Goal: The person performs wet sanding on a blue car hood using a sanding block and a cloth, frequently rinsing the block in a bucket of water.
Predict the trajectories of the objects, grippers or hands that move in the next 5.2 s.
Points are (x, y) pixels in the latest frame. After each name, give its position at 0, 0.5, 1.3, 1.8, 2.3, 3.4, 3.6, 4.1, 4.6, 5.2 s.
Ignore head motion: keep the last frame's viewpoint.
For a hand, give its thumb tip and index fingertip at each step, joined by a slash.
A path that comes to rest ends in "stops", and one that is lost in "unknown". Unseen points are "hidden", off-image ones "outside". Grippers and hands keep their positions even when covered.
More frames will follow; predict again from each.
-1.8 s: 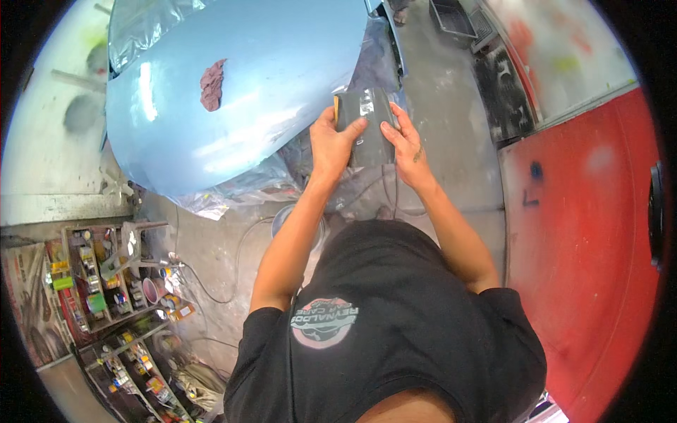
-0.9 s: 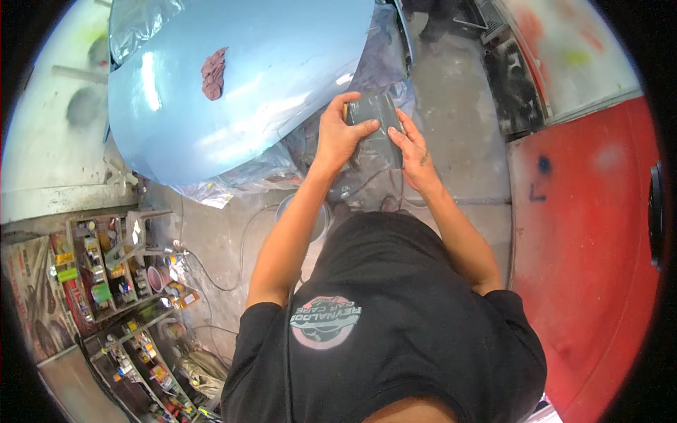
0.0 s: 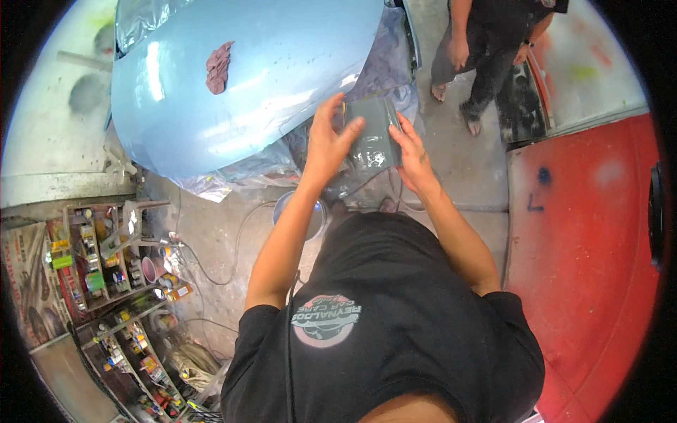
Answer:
green and yellow sanding block with dark sandpaper: (372, 132) (353, 129) (291, 122) (281, 110) (277, 82) (280, 114) (289, 126) (276, 110) (303, 51) (303, 21)
crumpled mauve cloth: (219, 69) (219, 69) (219, 69) (219, 69) (219, 69) (219, 69) (219, 69) (219, 69) (219, 69) (231, 40)
left hand: (362, 123)/(341, 95) (344, 142)/(340, 119) (281, 138)/(292, 115) (277, 120)/(273, 98) (276, 95)/(270, 75) (274, 122)/(275, 109) (285, 130)/(285, 118) (283, 115)/(274, 94) (285, 82)/(263, 70) (240, 47)/(236, 35)
right hand: (391, 128)/(385, 113) (361, 121)/(356, 101) (292, 134)/(294, 107) (280, 133)/(290, 101) (293, 100)/(289, 67) (300, 120)/(275, 99) (310, 129)/(284, 109) (291, 116)/(283, 101) (315, 63)/(304, 43) (314, 31)/(304, 16)

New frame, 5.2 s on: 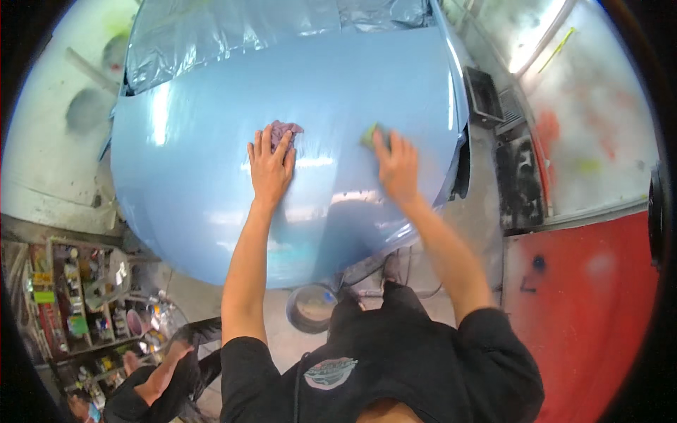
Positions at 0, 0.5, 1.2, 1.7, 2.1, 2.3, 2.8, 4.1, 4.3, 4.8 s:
green and yellow sanding block with dark sandpaper: (373, 137) (367, 78) (372, 138) (370, 133) (367, 108) (413, 42) (438, 43) (396, 95) (401, 30) (376, 33)
crumpled mauve cloth: (282, 137) (286, 117) (287, 109) (288, 109) (282, 112) (296, 103) (293, 105) (280, 113) (291, 105) (293, 107)
left hand: (293, 149)/(289, 131) (294, 129)/(292, 113) (297, 122)/(293, 106) (296, 122)/(292, 106) (294, 123)/(290, 108) (300, 118)/(298, 103) (298, 121)/(296, 104) (287, 126)/(285, 109) (297, 120)/(296, 103) (300, 120)/(297, 105)
right hand: (384, 153)/(377, 132) (382, 92)/(372, 72) (384, 148)/(371, 131) (383, 140)/(370, 125) (384, 119)/(373, 101) (413, 66)/(405, 49) (438, 63)/(434, 46) (410, 85)/(409, 66) (407, 41)/(401, 24) (382, 48)/(373, 29)

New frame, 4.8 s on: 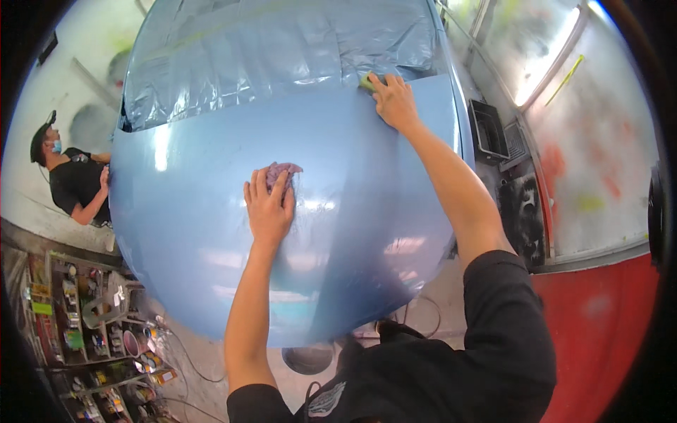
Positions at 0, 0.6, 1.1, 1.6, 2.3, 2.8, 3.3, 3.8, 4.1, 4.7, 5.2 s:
green and yellow sanding block with dark sandpaper: (370, 84) (358, 117) (367, 115) (393, 103) (401, 184) (412, 181) (383, 202) (360, 221) (369, 84) (388, 116) (426, 94)
left hand: (288, 191)/(285, 173) (283, 192)/(280, 175) (279, 195)/(275, 178) (280, 192)/(277, 176) (275, 196)/(273, 178) (274, 194)/(273, 176) (274, 197)/(274, 180) (277, 194)/(275, 177) (289, 187)/(288, 170) (279, 192)/(278, 175) (278, 194)/(278, 176)
right hand: (377, 101)/(367, 79) (367, 133)/(361, 111) (377, 132)/(370, 110) (401, 119)/(395, 97) (408, 198)/(404, 175) (417, 182)/(418, 159) (393, 200)/(387, 179) (375, 215)/(361, 197) (372, 105)/(366, 84) (395, 132)/(393, 110) (429, 110)/(430, 90)

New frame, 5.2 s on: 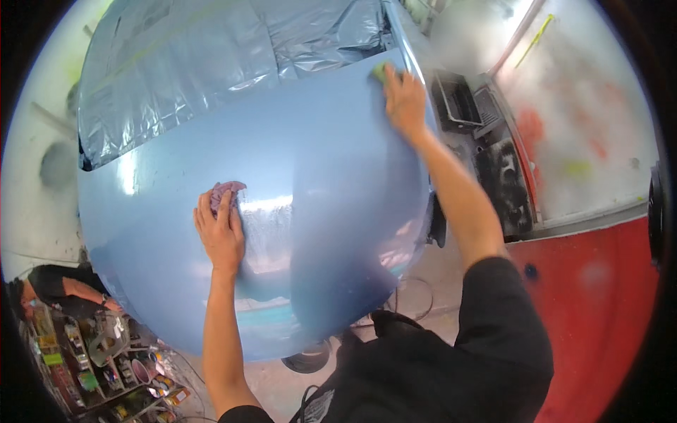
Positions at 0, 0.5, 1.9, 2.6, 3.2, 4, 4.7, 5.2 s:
green and yellow sanding block with dark sandpaper: (384, 73) (337, 72) (265, 74) (278, 145) (272, 230) (211, 114) (261, 232) (271, 229)
crumpled mauve cloth: (225, 196) (226, 193) (190, 221) (181, 234) (184, 232) (189, 225) (183, 233) (179, 239)
left hand: (234, 210)/(230, 192) (235, 206)/(230, 188) (206, 231)/(190, 218) (196, 244)/(182, 231) (199, 243)/(185, 230) (205, 235)/(190, 223) (199, 244)/(184, 232) (195, 247)/(181, 235)
right hand: (390, 90)/(388, 68) (347, 94)/(338, 72) (277, 83)/(265, 72) (292, 159)/(276, 141) (287, 221)/(263, 219) (226, 118)/(210, 108) (273, 232)/(260, 224) (287, 228)/(264, 220)

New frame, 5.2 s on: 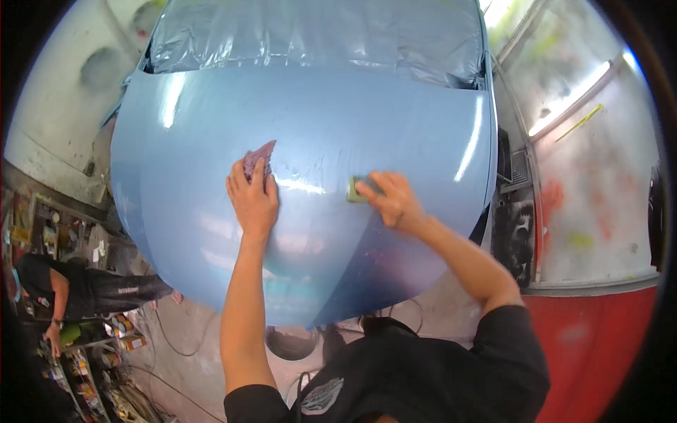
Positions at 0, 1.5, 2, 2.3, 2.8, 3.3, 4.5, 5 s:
green and yellow sanding block with dark sandpaper: (362, 189) (463, 183) (472, 174) (492, 106) (489, 123) (486, 138) (485, 217) (481, 297)
crumpled mauve cloth: (257, 162) (255, 160) (252, 158) (262, 156) (264, 153) (267, 151) (313, 183) (343, 200)
left hand: (269, 177)/(261, 160) (263, 176)/(255, 158) (260, 176)/(252, 159) (268, 171)/(261, 153) (271, 170)/(264, 152) (272, 169)/(266, 152) (316, 198)/(312, 181) (430, 88)/(433, 78)
right hand: (376, 194)/(361, 178) (459, 193)/(471, 172) (472, 176)/(482, 158) (488, 116)/(498, 104) (485, 136)/(494, 120) (482, 152)/(492, 134) (481, 228)/(495, 210) (478, 303)/(488, 291)

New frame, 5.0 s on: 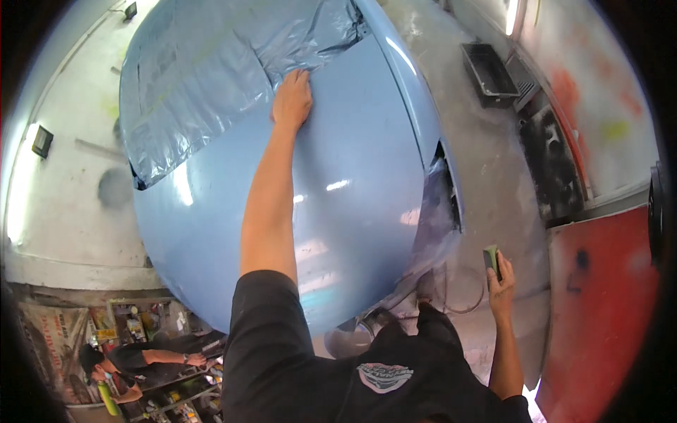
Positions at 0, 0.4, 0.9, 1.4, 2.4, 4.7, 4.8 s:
green and yellow sanding block with dark sandpaper: (492, 261) (486, 282) (491, 297) (497, 315) (474, 348) (305, 344) (297, 345)
crumpled mauve cloth: (280, 234) (302, 236) (308, 155) hidden hidden (243, 301) (210, 284)
left hand: (306, 84)/(305, 72) (331, 235)/(343, 215) (313, 170)/(312, 148) (378, 61)/(380, 46) (340, 309)/(348, 305) (230, 290)/(223, 277) (205, 279)/(189, 267)
right hand: (491, 270)/(500, 250) (484, 286)/(490, 274) (488, 303)/(495, 293) (494, 322)/(501, 311) (470, 350)/(481, 341) (307, 345)/(305, 332) (296, 348)/(297, 335)

